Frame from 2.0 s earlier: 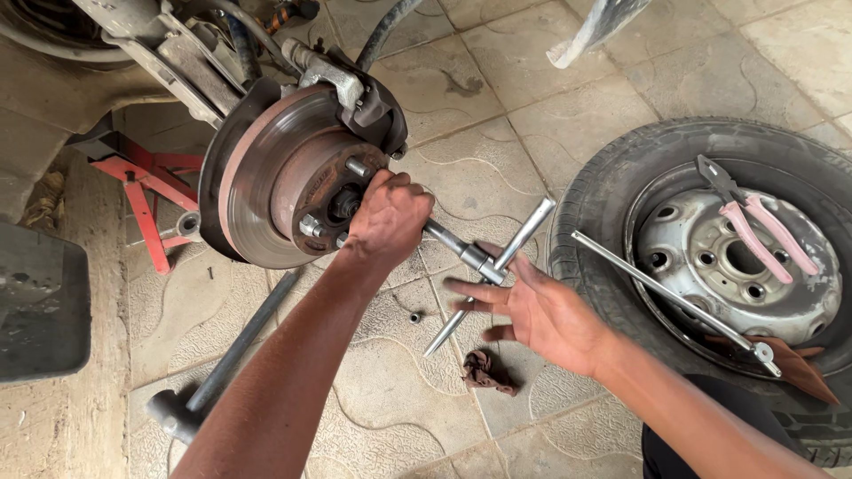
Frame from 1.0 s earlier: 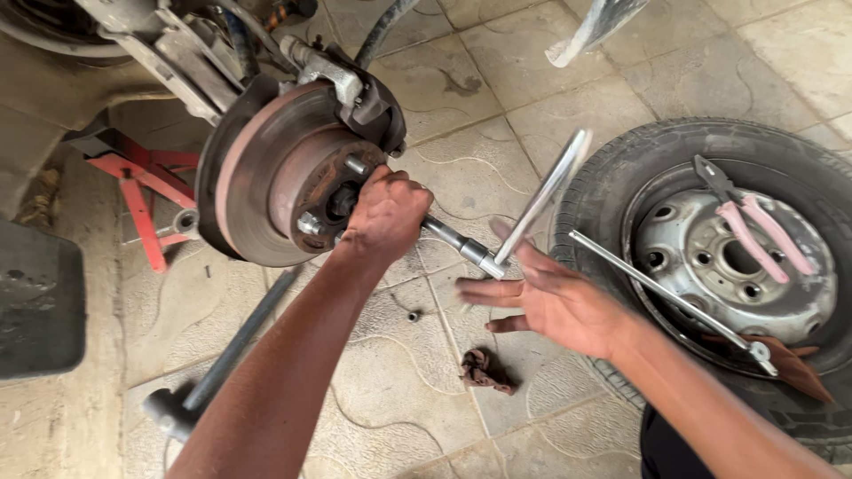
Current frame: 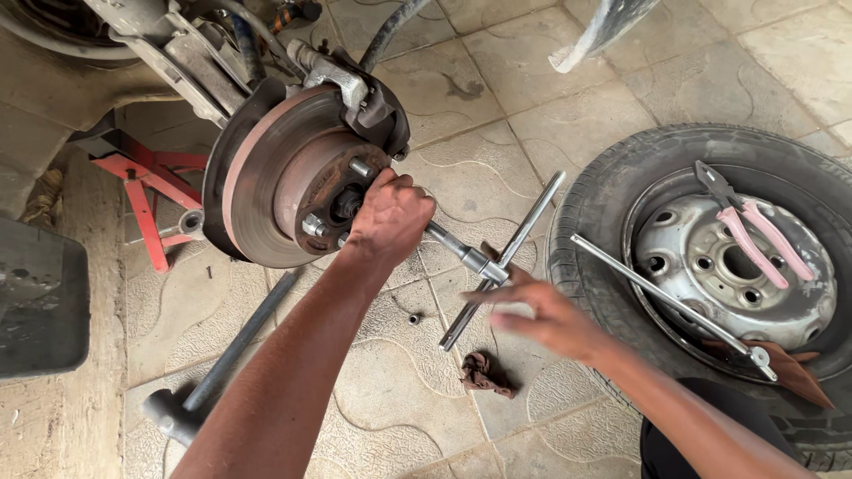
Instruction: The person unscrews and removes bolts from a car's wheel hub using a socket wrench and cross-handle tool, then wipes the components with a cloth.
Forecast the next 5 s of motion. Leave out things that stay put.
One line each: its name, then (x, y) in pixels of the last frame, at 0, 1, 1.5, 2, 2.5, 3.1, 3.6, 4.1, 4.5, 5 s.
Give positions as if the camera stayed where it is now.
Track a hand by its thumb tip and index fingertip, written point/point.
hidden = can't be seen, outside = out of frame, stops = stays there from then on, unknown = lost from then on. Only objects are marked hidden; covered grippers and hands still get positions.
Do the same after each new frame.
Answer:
right hand: (496, 306)/(495, 292) (515, 292)/(498, 286) (536, 253)/(480, 251) (567, 236)/(542, 244) (529, 272)/(498, 251) (530, 250)/(477, 256) (564, 239)/(546, 244) (523, 268)/(497, 248) (520, 288)/(509, 282) (501, 280)/(487, 268)

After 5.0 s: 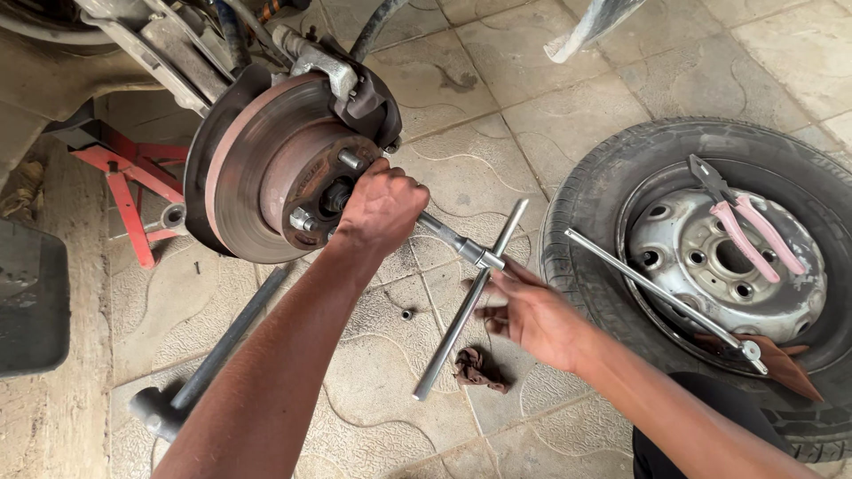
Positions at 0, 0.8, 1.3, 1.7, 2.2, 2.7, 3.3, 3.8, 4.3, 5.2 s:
left hand: (408, 209)/(403, 205) (412, 208)/(412, 206) (407, 202)/(417, 195) (402, 199)/(413, 195) (412, 205)/(418, 195) (404, 201)/(416, 188) (413, 210)/(416, 206) stops
right hand: (494, 275)/(480, 262) (516, 262)/(498, 276) (538, 248)/(518, 250) (532, 250)/(507, 222) (526, 258)/(511, 279) (509, 257)/(483, 270) (529, 248)/(510, 260) (517, 265)/(488, 246) (536, 251)/(517, 249) (568, 234)/(535, 251)

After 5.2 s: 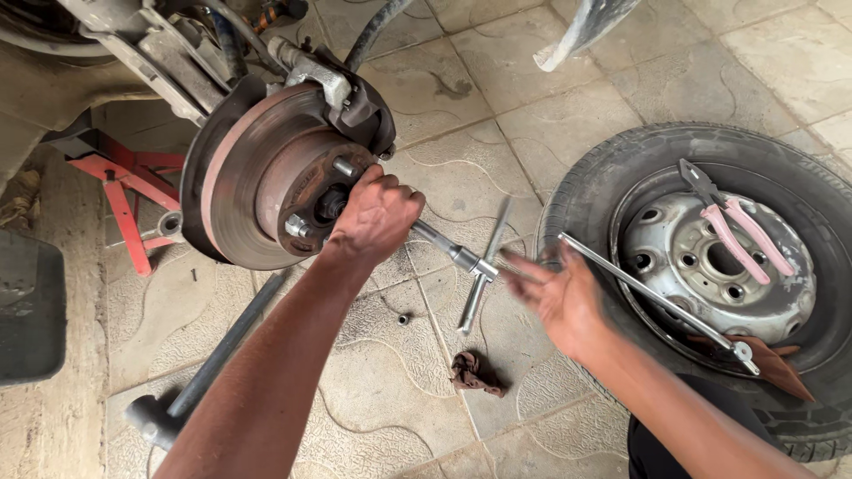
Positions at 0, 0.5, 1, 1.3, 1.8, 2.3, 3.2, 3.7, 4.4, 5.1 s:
right hand: (559, 237)/(527, 254) (540, 248)/(480, 252) (529, 246)/(511, 262) (515, 254)/(465, 265) (544, 242)/(516, 261) (504, 260)/(476, 265) (510, 273)/(493, 264) (483, 283)/(483, 267) (500, 270)/(476, 283) (490, 263)/(484, 271)

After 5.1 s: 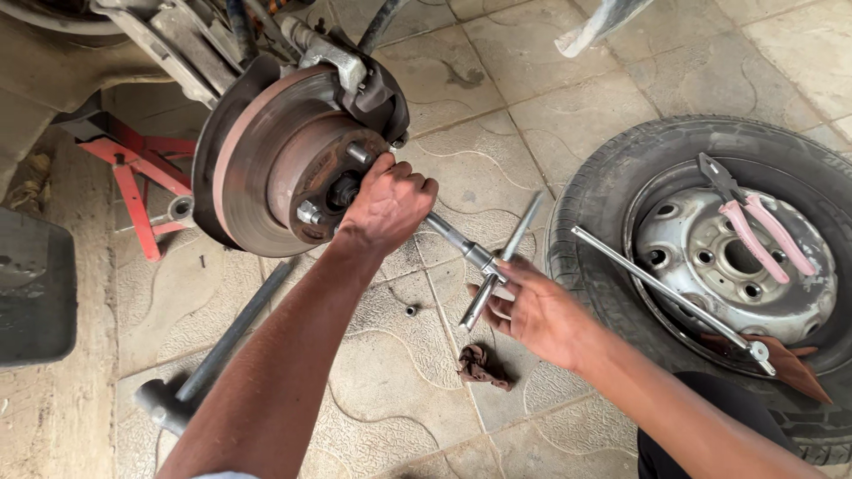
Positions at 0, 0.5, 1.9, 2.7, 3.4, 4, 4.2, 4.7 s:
chrome T-handle socket wrench: (478, 255) (486, 245) (476, 255) (489, 241) (481, 257) (477, 262) (489, 243) (481, 250)
left hand: (405, 206)/(418, 185) (411, 201)/(417, 186) (412, 203)/(418, 191) (419, 201)/(419, 193) (410, 206)/(407, 207) (413, 202)/(419, 196) stops
right hand: (503, 256)/(496, 264) (531, 243)/(505, 240) (515, 269)/(507, 281) (522, 244)/(500, 254) (488, 291)/(488, 252) (491, 283)/(493, 265) (500, 268)/(500, 247) (518, 263)/(474, 250)

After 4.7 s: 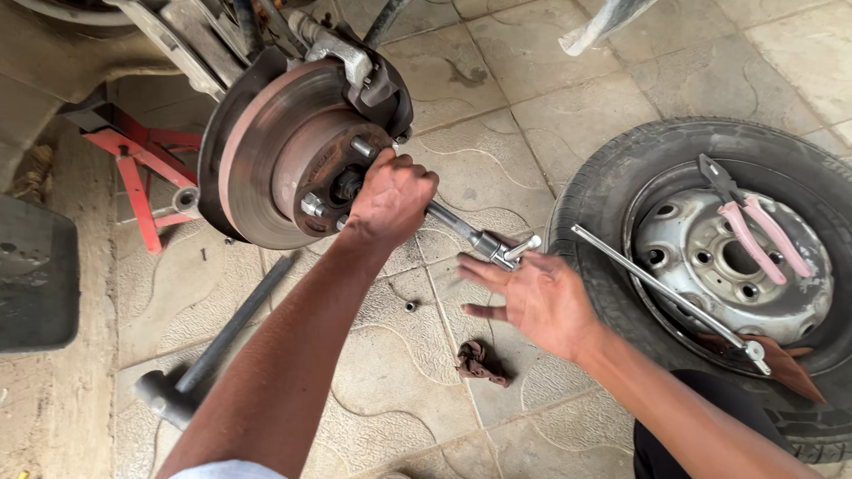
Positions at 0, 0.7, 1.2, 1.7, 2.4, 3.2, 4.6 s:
chrome T-handle socket wrench: (486, 243) (484, 256) (479, 251) (494, 236) (482, 251) (502, 224) (477, 255)
left hand: (417, 193)/(423, 193) (420, 196)/(419, 200) (418, 197)/(418, 199) (415, 190)/(421, 195) (417, 195)/(427, 186) (427, 188)/(428, 187) (409, 209)/(427, 183)
right hand: (524, 255)/(479, 243) (481, 305)/(474, 300) (541, 240)/(513, 257) (517, 247)/(502, 232) (506, 253)/(486, 262) (573, 219)/(546, 195) (521, 248)/(501, 279)

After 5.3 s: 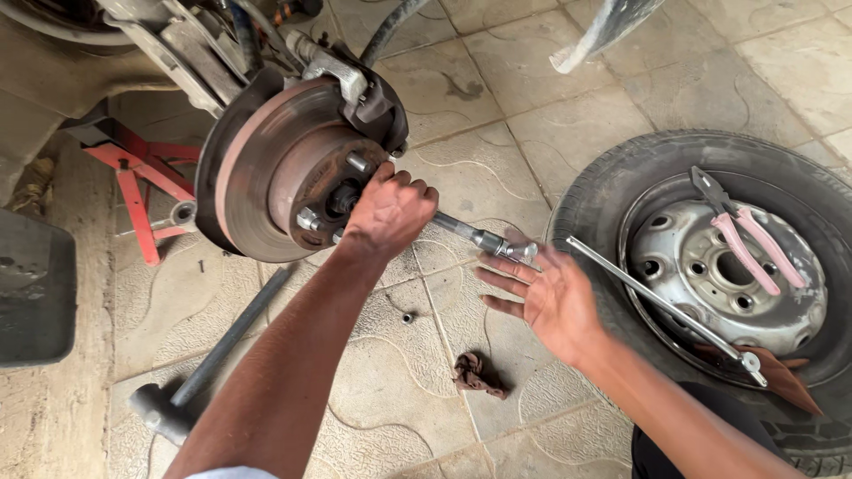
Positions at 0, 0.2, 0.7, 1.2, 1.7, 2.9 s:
chrome T-handle socket wrench: (489, 242) (475, 264) (472, 267) (487, 263) (529, 258) (539, 254)
left hand: (407, 219)/(411, 212) (400, 222)/(412, 209) (390, 228)/(415, 212) (415, 221)/(421, 216) (450, 274)/(455, 247) (440, 290)/(456, 272)
right hand: (534, 250)/(500, 238) (516, 248)/(481, 267) (499, 271)/(483, 277) (502, 267)/(498, 284) (552, 234)/(547, 261) (555, 234)/(559, 233)

